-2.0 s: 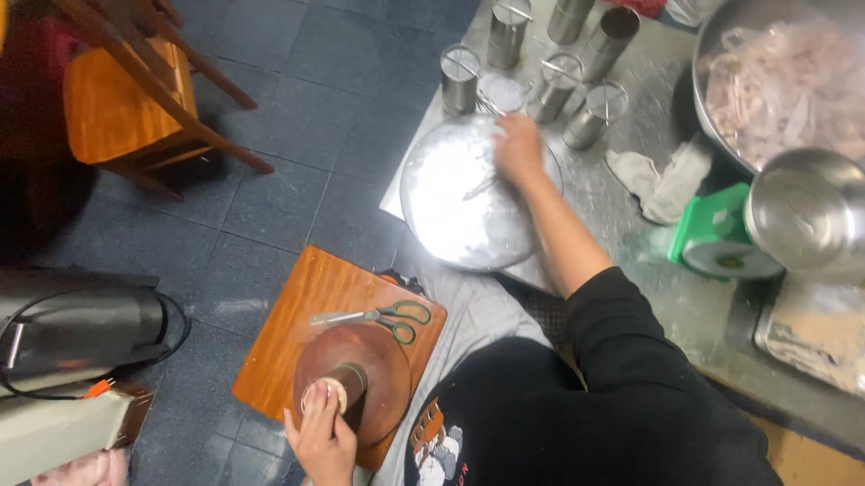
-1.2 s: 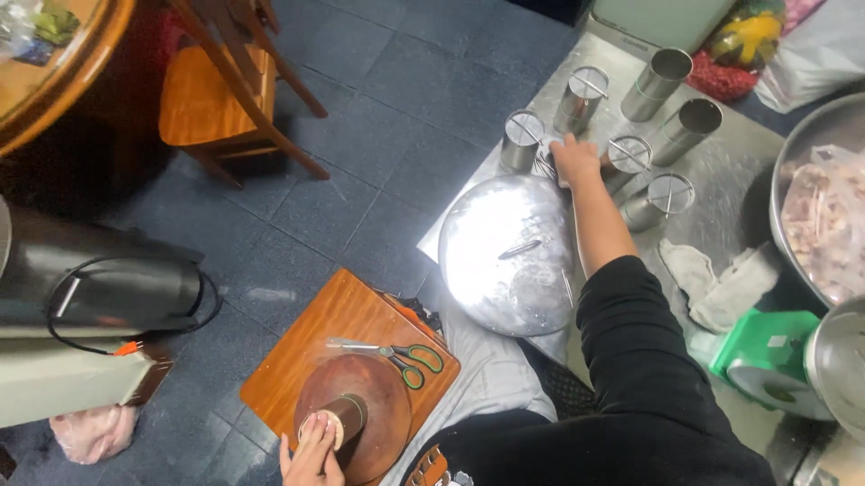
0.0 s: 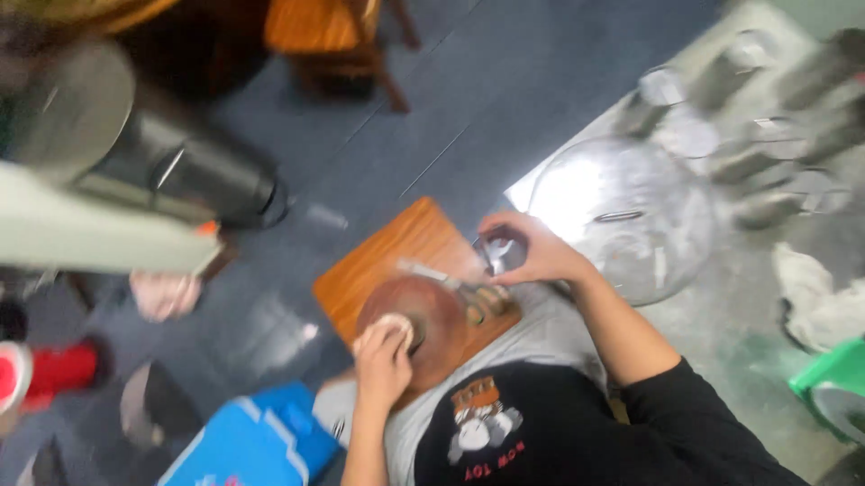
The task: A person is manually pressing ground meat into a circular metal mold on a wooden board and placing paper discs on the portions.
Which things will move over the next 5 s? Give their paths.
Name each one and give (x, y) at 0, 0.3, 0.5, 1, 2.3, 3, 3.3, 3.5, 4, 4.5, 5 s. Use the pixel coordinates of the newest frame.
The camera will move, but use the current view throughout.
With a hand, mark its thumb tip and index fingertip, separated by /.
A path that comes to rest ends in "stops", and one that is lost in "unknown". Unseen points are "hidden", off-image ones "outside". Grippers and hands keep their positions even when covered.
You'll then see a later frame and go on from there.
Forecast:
cylindrical metal mold filled with meat: (399, 333) (389, 336) (383, 343) (391, 334) (391, 333) (392, 335) (390, 336) (390, 338) (384, 346) (382, 346) (398, 333)
thin round metal disc: (503, 252) (379, 334) (369, 344) (365, 334) (373, 336) (377, 338) (375, 341) (376, 341) (380, 347) (369, 331) (420, 295)
thin round metal disc: hidden hidden hidden hidden (407, 267) (411, 239) (406, 256) (393, 263) stops
thin round metal disc: hidden hidden hidden hidden (411, 267) (413, 236) (417, 250) (420, 260) stops
left hand: (402, 343)/(409, 333) (414, 353)/(389, 311) (408, 352)/(381, 311) (403, 350)/(374, 303) (401, 348)/(375, 305) (403, 351)/(375, 308) (408, 353)/(378, 310) (408, 356)/(377, 312) (407, 353)/(353, 322) (391, 350)/(365, 331) (403, 338)/(408, 332)
right hand: (493, 282)/(484, 229) (398, 355)/(378, 311) (392, 360)/(370, 329) (391, 353)/(370, 325) (399, 297)/(382, 259) (418, 257)/(398, 220) (423, 267)/(401, 243) (396, 339)/(370, 302) (407, 361)/(367, 339) (394, 349)/(365, 303) (424, 308)/(413, 270)

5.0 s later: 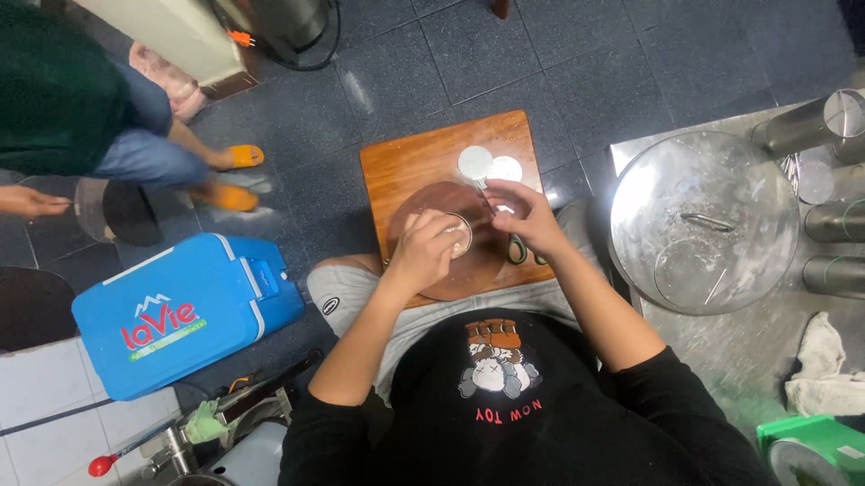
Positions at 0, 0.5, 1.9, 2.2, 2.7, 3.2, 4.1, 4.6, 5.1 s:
thin round metal disc: (501, 208) (502, 220) (475, 231) stops
left hand: (454, 242)/(461, 239) (441, 247)/(456, 243) (454, 227)/(440, 222) (441, 223)/(439, 215) (448, 203)/(444, 218) (462, 246)/(455, 235) (452, 234)/(444, 231) (449, 238)/(447, 230) (451, 239)/(443, 242)
right hand: (488, 223)/(490, 180) (486, 241)/(487, 194) (440, 248)/(450, 232) (445, 233)/(447, 234) (448, 222)/(450, 230) (455, 218)/(450, 220) (441, 236)/(444, 199) (442, 225)/(443, 213) (451, 237)/(447, 229)

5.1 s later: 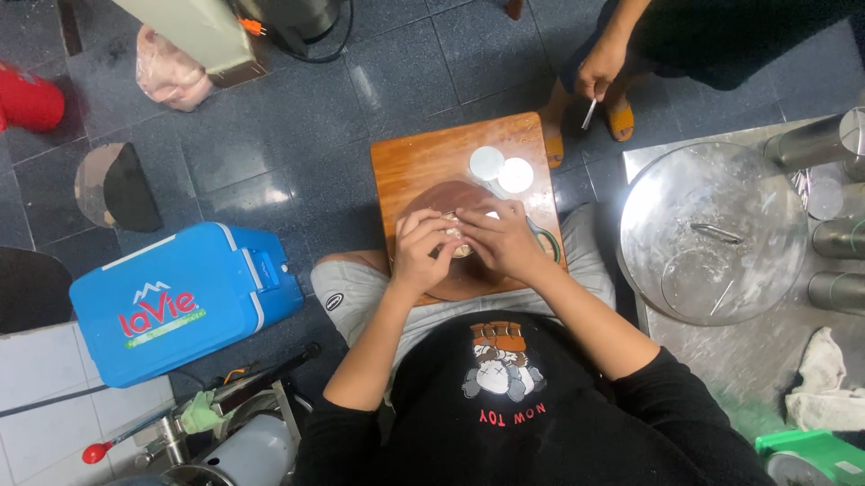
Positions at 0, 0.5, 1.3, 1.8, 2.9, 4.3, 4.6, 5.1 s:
thin round metal disc: (492, 221) (495, 227) (502, 235) (472, 221) (453, 234) (460, 232) (475, 233) (465, 230)
left hand: (462, 239)/(454, 242) (460, 239)/(458, 237) (458, 246)/(464, 234) (449, 244)/(457, 237) (451, 245)/(444, 228) (458, 255)/(454, 249) (463, 262)/(457, 247) (452, 259)/(452, 242)
right hand: (462, 237)/(458, 229) (499, 227)/(501, 199) (494, 227)/(501, 215) (478, 210)/(483, 197) (458, 229)/(463, 212) (471, 239)/(466, 216) (463, 232)/(463, 217) (456, 228)/(454, 218)

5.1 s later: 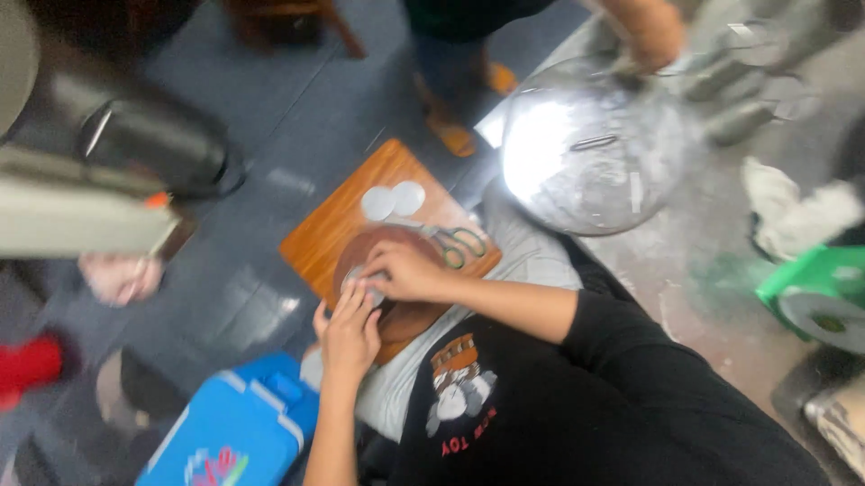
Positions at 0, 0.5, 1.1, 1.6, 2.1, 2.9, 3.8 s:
cylindrical metal mold filled with meat: (369, 289) (372, 290) (366, 305) (366, 308) (364, 292) (344, 316) (401, 311)
thin round metal disc: (362, 286) (369, 285) (360, 294) (362, 298) (387, 241) (407, 251) (407, 251)
left hand: (379, 310)/(371, 296) (379, 310)/(378, 293) (390, 314)/(341, 294) (386, 319)/(341, 304) (409, 305)/(343, 284) (367, 307)/(307, 304) (419, 316)/(371, 305)
right hand: (366, 283)/(361, 276) (381, 285)/(378, 280) (368, 319)/(346, 297) (365, 324)/(340, 287) (378, 266)/(367, 226) (364, 272)/(358, 292) (404, 269)/(400, 283)

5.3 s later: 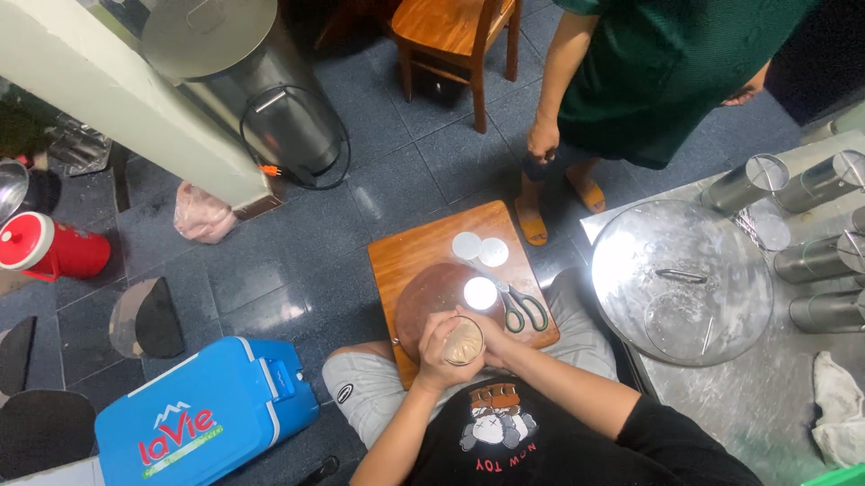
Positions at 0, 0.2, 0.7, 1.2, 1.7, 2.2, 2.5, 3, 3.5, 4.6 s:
cylindrical metal mold filled with meat: (461, 342) (454, 336) (434, 317) (433, 320) (434, 322) (436, 323) (433, 315) (431, 309) (427, 317) (440, 305)
left hand: (484, 347)/(457, 323) (479, 338)/(450, 316) (458, 323)/(414, 290) (458, 323)/(433, 293) (459, 328)/(437, 288) (462, 319)/(442, 298) (457, 310)/(438, 289) (451, 297)/(438, 284) (449, 304)/(428, 278) (437, 300)/(439, 302)
right hand: (457, 307)/(451, 323) (452, 297)/(445, 314) (428, 334)/(420, 295) (420, 315)/(420, 319) (422, 315)/(416, 321) (429, 310)/(423, 315) (427, 303)/(422, 309) (424, 296)/(418, 300) (417, 309)/(413, 312) (460, 309)/(457, 290)

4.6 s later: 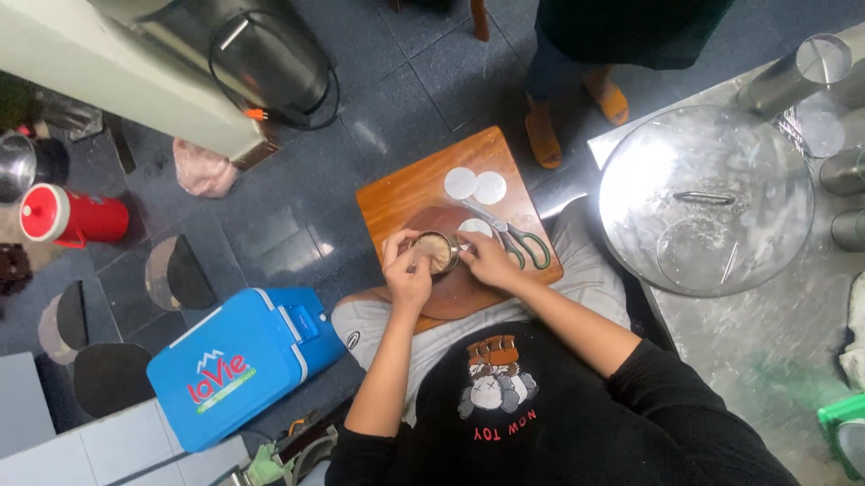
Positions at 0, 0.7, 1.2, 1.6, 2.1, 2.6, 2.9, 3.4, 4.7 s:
cylindrical metal mold filled with meat: (434, 252) (417, 250) (430, 262) (427, 258) (427, 257) (425, 257) (429, 258) (432, 260) (428, 265)
left hand: (428, 250)/(430, 253) (420, 251)/(413, 230) (463, 271)/(410, 243) (456, 255)/(406, 246) (448, 276)/(403, 221) (448, 281)/(421, 227) (463, 274)/(409, 243) (450, 296)/(427, 215) (447, 285)/(428, 240)
right hand: (458, 253)/(454, 233) (420, 264)/(426, 253) (422, 255)/(436, 256) (425, 257)/(436, 252) (420, 256)/(433, 252) (422, 257)/(440, 253) (421, 259)/(440, 253) (428, 262)/(444, 259) (429, 268)/(440, 267)

